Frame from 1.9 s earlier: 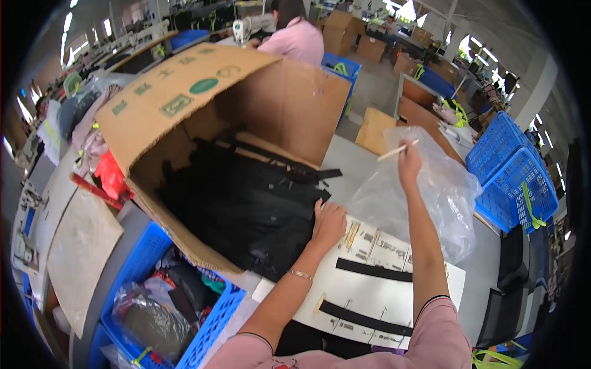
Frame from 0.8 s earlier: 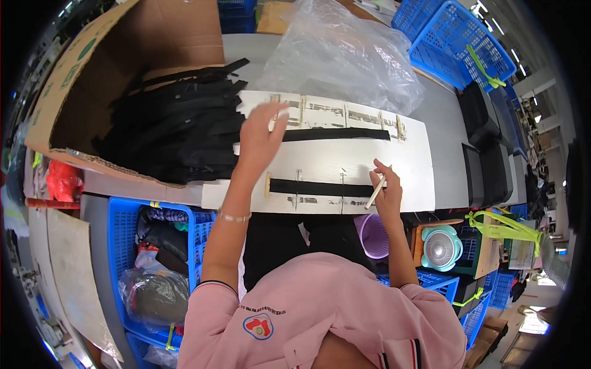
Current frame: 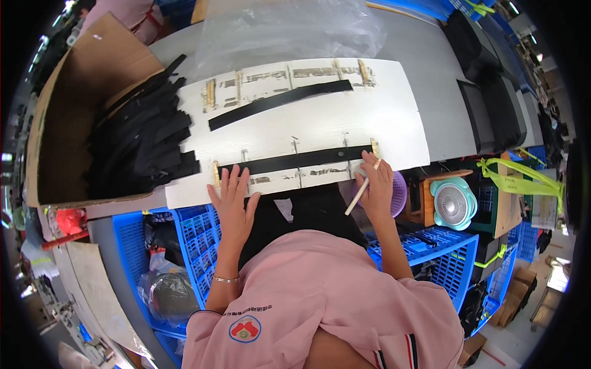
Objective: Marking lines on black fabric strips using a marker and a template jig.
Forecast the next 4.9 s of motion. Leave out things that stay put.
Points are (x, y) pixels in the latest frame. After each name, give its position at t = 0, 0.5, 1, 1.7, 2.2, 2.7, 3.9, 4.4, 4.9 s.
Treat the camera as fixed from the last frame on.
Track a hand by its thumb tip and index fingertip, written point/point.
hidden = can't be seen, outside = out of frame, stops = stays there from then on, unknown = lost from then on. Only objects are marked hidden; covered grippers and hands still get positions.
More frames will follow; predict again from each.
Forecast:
white marking pencil: (362, 188) (356, 125) (364, 143) (358, 192) (366, 191) (373, 187) (285, 158) (281, 164) (334, 153)
black fabric strip: (295, 161) (281, 93) (291, 93) stops
black fabric strip: (279, 100) (276, 85) (284, 85) stops
left hand: (257, 194)/(246, 172) (256, 115)/(248, 101) (163, 131)/(157, 126) (282, 168)/(284, 160) (266, 181)/(263, 165) (251, 188)/(239, 171) (255, 188)/(246, 171) stops
right hand: (357, 175)/(362, 167) (354, 115)/(357, 98) (359, 129)/(365, 116) (354, 174)/(361, 163) (361, 175)/(367, 162) (368, 160)/(364, 149) (259, 160)/(260, 160) (258, 172)/(261, 173) (311, 150)/(309, 153)

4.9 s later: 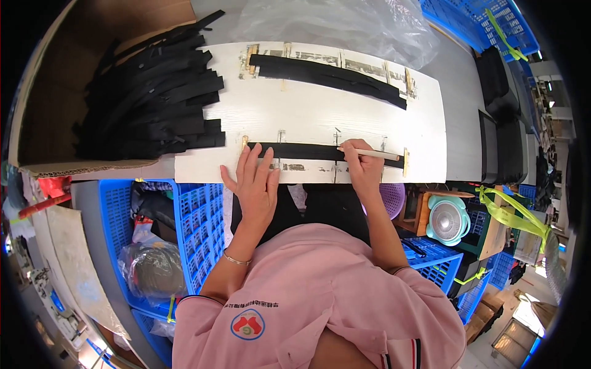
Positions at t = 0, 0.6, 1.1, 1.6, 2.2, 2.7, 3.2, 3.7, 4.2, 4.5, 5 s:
white marking pencil: (369, 153) (367, 154) (359, 154) (409, 160) (402, 162) (397, 157) (415, 172) (413, 165) (408, 164) (407, 164) (403, 162)
black fabric strip: (333, 78) (333, 78) (333, 78) (333, 78) (333, 78) (333, 78) (332, 82) (336, 63) stops
black fabric strip: (327, 69) (327, 69) (327, 69) (327, 69) (327, 69) (327, 69) (325, 72) (330, 54) stops
black fabric strip: (325, 152) (325, 154) (325, 154) (323, 153) (320, 157) (318, 154) (325, 108) (331, 95) stops
left hand: (276, 171)/(271, 152) (327, 160)/(327, 154) (324, 161)/(325, 154) (336, 160)/(339, 154) (368, 164)/(371, 160) (368, 161)/(369, 156) (360, 128)/(361, 104) (172, 70)/(152, 66) (187, 110)/(170, 103) (181, 123)/(174, 100) (260, 115)/(275, 97)
right hand: (347, 145)/(343, 147) (344, 146)/(342, 149) (341, 153)/(340, 158) (391, 150)/(384, 153) (387, 152)/(383, 154) (381, 155)/(379, 162) (398, 156)/(390, 159) (398, 150)/(390, 150) (395, 147)/(391, 140) stops

